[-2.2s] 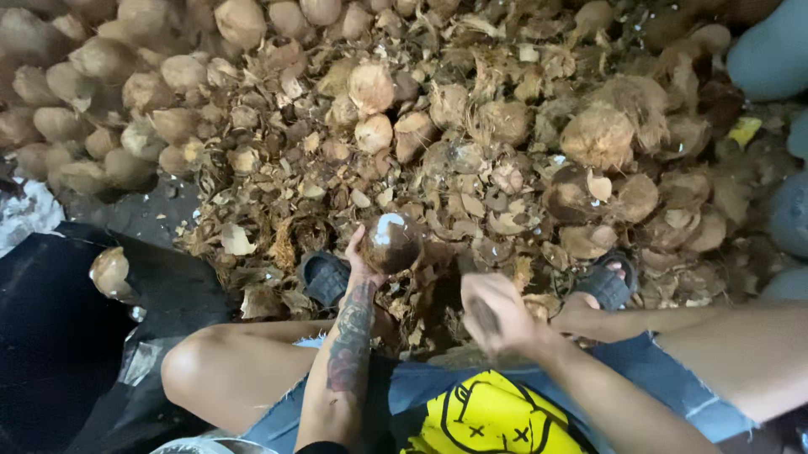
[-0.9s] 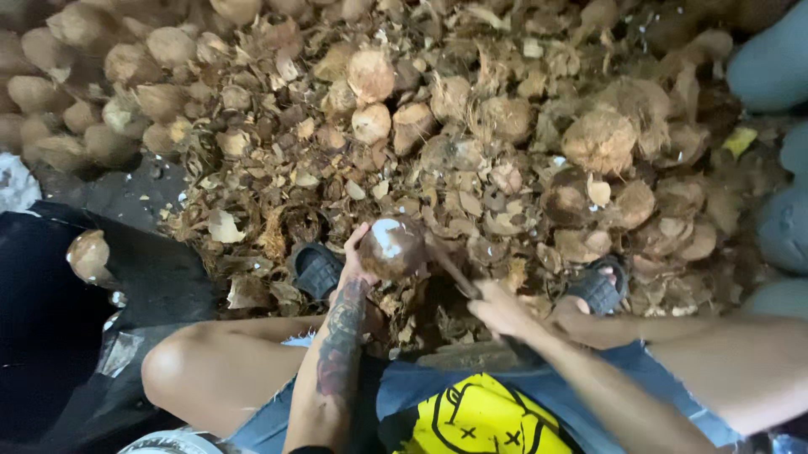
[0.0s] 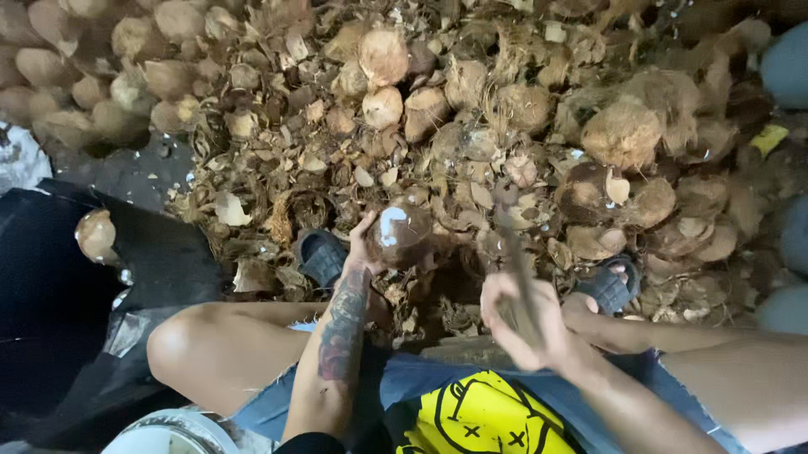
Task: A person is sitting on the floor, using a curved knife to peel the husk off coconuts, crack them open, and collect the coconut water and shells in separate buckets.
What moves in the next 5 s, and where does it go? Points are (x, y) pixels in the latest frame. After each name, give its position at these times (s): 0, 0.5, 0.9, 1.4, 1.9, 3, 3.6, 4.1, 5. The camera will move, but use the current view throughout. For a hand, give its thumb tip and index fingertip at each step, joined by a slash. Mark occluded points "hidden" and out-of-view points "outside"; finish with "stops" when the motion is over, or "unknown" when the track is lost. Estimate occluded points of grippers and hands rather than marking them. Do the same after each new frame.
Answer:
brown coconut with white patches: (401, 235) (404, 236) (401, 231) (405, 233) (403, 237) (397, 223) (413, 215) (408, 222) (403, 224)
curved knife with black handle: (520, 284) (507, 281) (478, 281) (465, 282) (479, 281) (497, 284) (514, 245) (466, 269) (562, 322)
left hand: (376, 217)/(400, 219) (380, 213)/(403, 216) (374, 210)/(400, 212) (382, 218)/(403, 220) (380, 217)/(403, 222) (367, 204)/(396, 205) (381, 198)/(408, 191) (383, 208)/(405, 203) (380, 215)/(399, 211)
right hand: (484, 316)/(489, 324) (484, 313)/(485, 321) (487, 320)/(487, 318) (475, 323)/(474, 324) (477, 314)/(480, 305) (488, 309)/(490, 321) (499, 293)/(500, 303) (467, 308)/(474, 314) (480, 301)/(487, 307)

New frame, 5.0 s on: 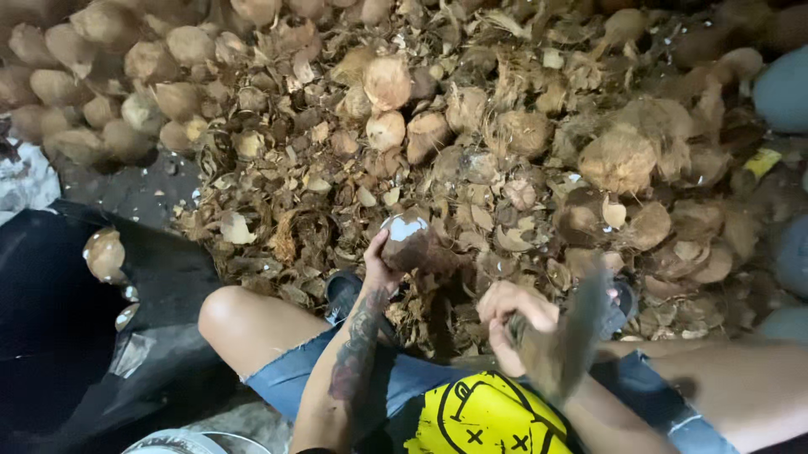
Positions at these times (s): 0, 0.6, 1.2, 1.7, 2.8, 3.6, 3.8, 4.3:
curved knife with black handle: (562, 343) (517, 359) (464, 293) (481, 304) (469, 298) (469, 278) (548, 367) (550, 320)
right hand: (482, 322)/(488, 327) (480, 329)/(479, 332) (471, 329)/(474, 316) (484, 328)/(479, 323) (469, 330)/(468, 336) (469, 317)/(477, 322) (471, 330)/(476, 310) (482, 324)/(484, 326)

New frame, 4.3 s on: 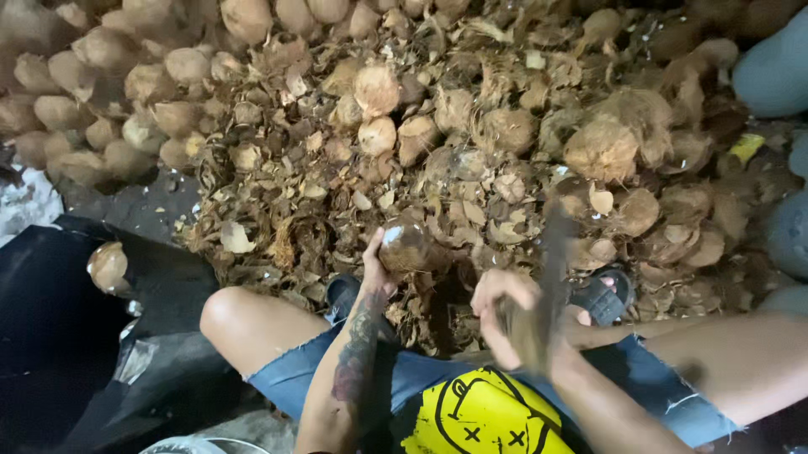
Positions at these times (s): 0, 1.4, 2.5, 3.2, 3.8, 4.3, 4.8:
brown coconut with white patches: (407, 250) (393, 240) (390, 244) (400, 246) stops
curved knife with black handle: (544, 303) (480, 275) (490, 281) (533, 339) (515, 350) (549, 374) (531, 302)
left hand: (382, 230)/(400, 229) (366, 229)/(387, 227) (356, 223)/(385, 232) (376, 225)/(401, 228) (386, 236)/(400, 234) (388, 224)/(408, 231) (383, 228)/(403, 232)
right hand: (479, 312)/(481, 313) (477, 307)/(484, 324) (483, 309)/(488, 319) (475, 321)/(475, 327) (471, 317)/(474, 323) (473, 337)/(473, 340) (478, 314)/(477, 319)

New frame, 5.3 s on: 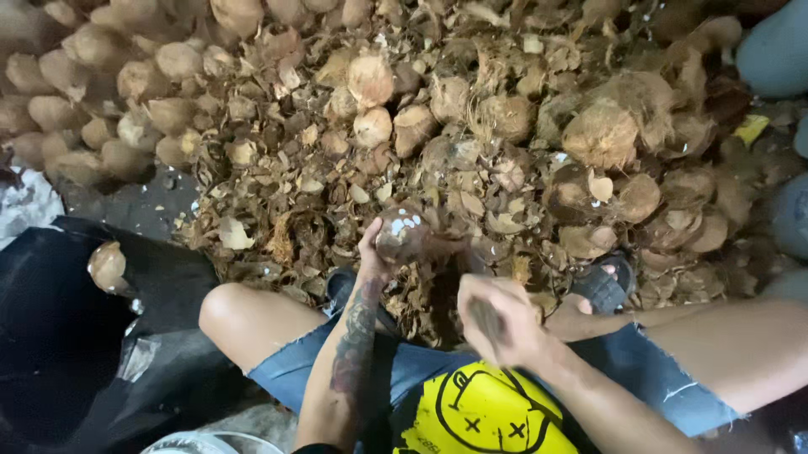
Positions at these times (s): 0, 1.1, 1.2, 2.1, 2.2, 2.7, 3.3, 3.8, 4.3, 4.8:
curved knife with black handle: (486, 313) (568, 289) (490, 313) (455, 277) (455, 283) (446, 271) (474, 279) (473, 277) (469, 274) (450, 273)
left hand: (378, 221)/(400, 222) (376, 216)/(397, 223) (383, 218)/(400, 223) (395, 225)/(408, 224) (395, 225)/(411, 227) (364, 226)/(399, 211) (374, 214)/(393, 216) (376, 217)/(396, 216) (369, 221)/(393, 215) (376, 223)/(403, 226)
right hand: (463, 333)/(466, 313) (487, 297)/(492, 312) (468, 317)/(472, 307) (471, 309)/(463, 304) (471, 317)/(465, 313) (460, 315)/(463, 291) (482, 309)/(486, 298) (477, 300)/(480, 288) (465, 309)/(465, 297) (461, 310)/(462, 285)

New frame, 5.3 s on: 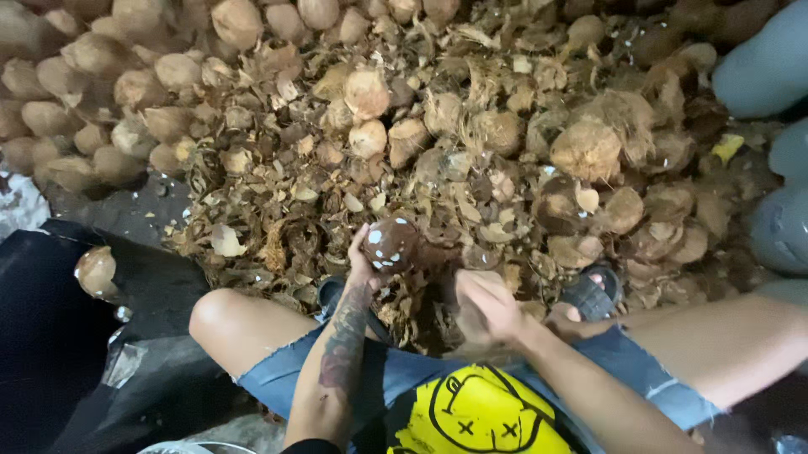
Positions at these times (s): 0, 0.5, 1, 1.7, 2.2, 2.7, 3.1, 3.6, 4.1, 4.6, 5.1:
brown coconut with white patches: (391, 245) (387, 248) (384, 251) (386, 239) (394, 237) (211, 216) outside outside outside outside outside
curved knife with black handle: (472, 315) (537, 358) (513, 304) (442, 276) (455, 281) (414, 224) (229, 380) outside outside outside outside
left hand: (368, 226)/(389, 230) (365, 229)/(390, 232) (361, 226)/(379, 231) (370, 221)/(383, 223) (375, 223)/(386, 224) (175, 208)/(199, 192) outside outside outside outside outside
right hand: (457, 316)/(455, 316) (471, 327)/(464, 323) (464, 305)/(464, 311) (459, 301)/(465, 301) (462, 309)/(462, 313) (414, 283)/(423, 286) (299, 426)/(292, 410) outside outside outside outside

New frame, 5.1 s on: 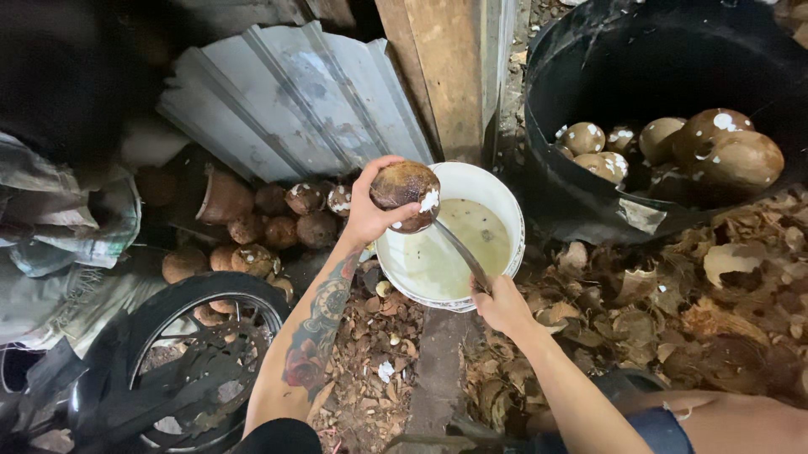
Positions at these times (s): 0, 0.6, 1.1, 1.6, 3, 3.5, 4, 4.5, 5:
brown coconut with white patches: (405, 197) (405, 196) (408, 196) (410, 197) (428, 188) outside outside outside outside
curved knife with black handle: (472, 266) (472, 261) (473, 261) (476, 262) (512, 261) outside outside outside outside
left hand: (422, 212)/(402, 163) (426, 217)/(403, 163) (427, 220)/(404, 166) (432, 226)/(411, 169) (443, 166)/(431, 151) outside outside outside outside
right hand: (475, 311)/(477, 318) (479, 301)/(476, 305) (479, 297)/(477, 302) (481, 298)/(482, 310) (504, 312)/(517, 319) outside outside outside outside

